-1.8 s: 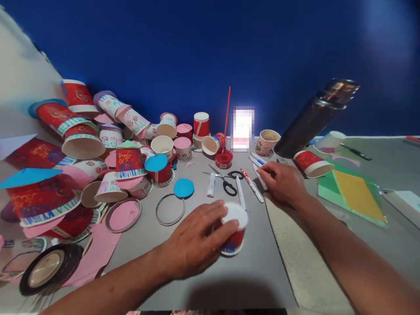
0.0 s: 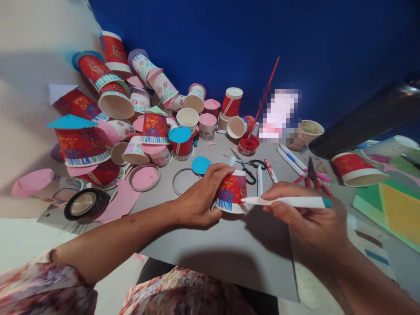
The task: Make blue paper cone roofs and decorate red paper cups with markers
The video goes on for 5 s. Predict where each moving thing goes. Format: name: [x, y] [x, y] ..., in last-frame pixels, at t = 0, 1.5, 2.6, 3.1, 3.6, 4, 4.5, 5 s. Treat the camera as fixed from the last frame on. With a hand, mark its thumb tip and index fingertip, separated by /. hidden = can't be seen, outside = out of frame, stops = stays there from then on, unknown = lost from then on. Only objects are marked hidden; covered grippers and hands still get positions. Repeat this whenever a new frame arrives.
white marker with teal end: [287, 202] [273, 207] [286, 109] [306, 121] [349, 147] [307, 186] [275, 209] [275, 208]
left hand: [218, 209]/[237, 170] [215, 204]/[235, 169] [213, 205]/[228, 166] [213, 204]/[228, 166] [212, 204]/[229, 167] [220, 206]/[234, 168] [226, 207]/[236, 167] [231, 206]/[234, 169]
right hand: [272, 201]/[264, 200] [263, 205]/[255, 209] [286, 116]/[276, 110] [286, 120]/[275, 113] [322, 150]/[313, 138] [287, 182]/[278, 183] [258, 208]/[254, 208] [259, 207]/[254, 209]

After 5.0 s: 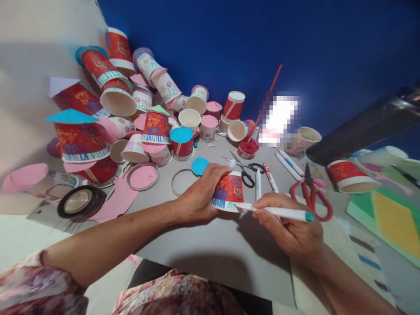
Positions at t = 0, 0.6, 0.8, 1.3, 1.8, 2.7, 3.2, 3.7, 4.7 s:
red paper cup with marker-striped rim: [228, 192] [229, 193] [229, 193] [230, 195] [230, 196] [227, 201] [234, 193] [232, 194] [233, 190]
white marker with teal end: [276, 211] [281, 206] [282, 204] [279, 219] [287, 204] [286, 200] [289, 202] [284, 211] [285, 203]
left hand: [230, 208]/[235, 171] [234, 211]/[234, 173] [233, 211]/[234, 173] [236, 216]/[237, 174] [231, 222]/[238, 174] [235, 231]/[246, 187] [227, 215]/[241, 170] [222, 213]/[242, 175] [222, 209]/[231, 172]
right hand: [259, 210]/[255, 211] [263, 206]/[259, 211] [264, 204]/[261, 212] [259, 217]/[254, 213] [267, 201]/[264, 206] [271, 196]/[266, 202] [273, 198]/[269, 204] [267, 208]/[261, 213] [271, 197]/[267, 208]

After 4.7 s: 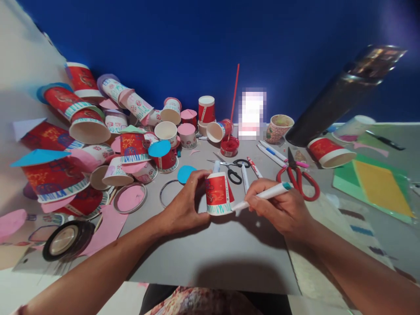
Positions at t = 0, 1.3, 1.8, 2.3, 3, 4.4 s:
left hand: [212, 214]/[212, 176] [218, 211]/[214, 173] [210, 209]/[214, 172] [219, 219]/[216, 171] [221, 214]/[214, 173] [203, 208]/[214, 172]
right hand: [250, 194]/[249, 205] [246, 194]/[245, 203] [249, 190]/[248, 200] [242, 200]/[240, 205] [246, 192]/[246, 199] [248, 190]/[248, 199]

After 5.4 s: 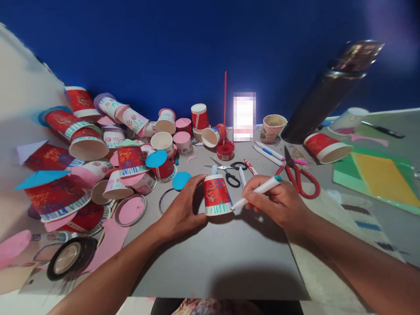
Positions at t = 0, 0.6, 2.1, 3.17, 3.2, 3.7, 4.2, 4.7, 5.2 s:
red paper cup with marker-striped rim: [217, 195] [217, 196] [214, 198] [217, 196] [217, 196] [216, 195] [213, 199] stops
white marker with teal end: [257, 192] [264, 190] [255, 203] [261, 194] [263, 191] [266, 187] [257, 212] [255, 212] [250, 220]
left hand: [204, 213]/[208, 178] [208, 217]/[209, 178] [210, 218]/[208, 177] [208, 215]/[207, 178] [208, 215]/[207, 178] [207, 215]/[205, 177] [213, 220]/[208, 178] [215, 220]/[210, 179] [216, 221]/[212, 182]
right hand: [245, 192]/[246, 201] [251, 189]/[250, 198] [241, 204]/[239, 207] [246, 194]/[246, 199] [248, 192]/[247, 197] [251, 185]/[250, 192] [239, 213]/[238, 215] [239, 212]/[237, 215] [234, 219]/[231, 222]

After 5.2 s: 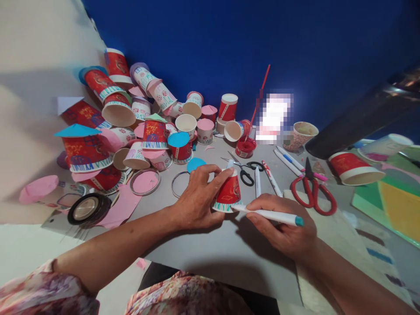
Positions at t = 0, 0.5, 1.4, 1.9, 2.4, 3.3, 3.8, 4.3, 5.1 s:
white marker with teal end: [268, 214] [269, 210] [270, 215] [263, 222] [274, 215] [268, 216] [269, 216] [269, 212] [267, 215]
left hand: [225, 209]/[233, 171] [231, 210]/[234, 171] [234, 211]/[232, 170] [235, 212]/[234, 171] [218, 207]/[233, 170] [218, 205]/[234, 171] [219, 203]/[232, 167] [223, 206]/[237, 172] [219, 202]/[237, 170]

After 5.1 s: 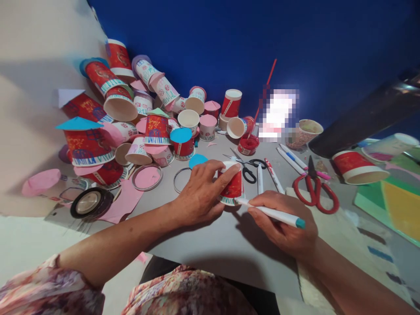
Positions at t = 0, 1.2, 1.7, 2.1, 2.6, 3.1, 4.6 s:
white marker with teal end: [270, 212] [268, 219] [264, 214] [268, 216] [264, 219] [267, 220] [267, 218]
right hand: [253, 206]/[250, 207] [247, 212]/[245, 212] stops

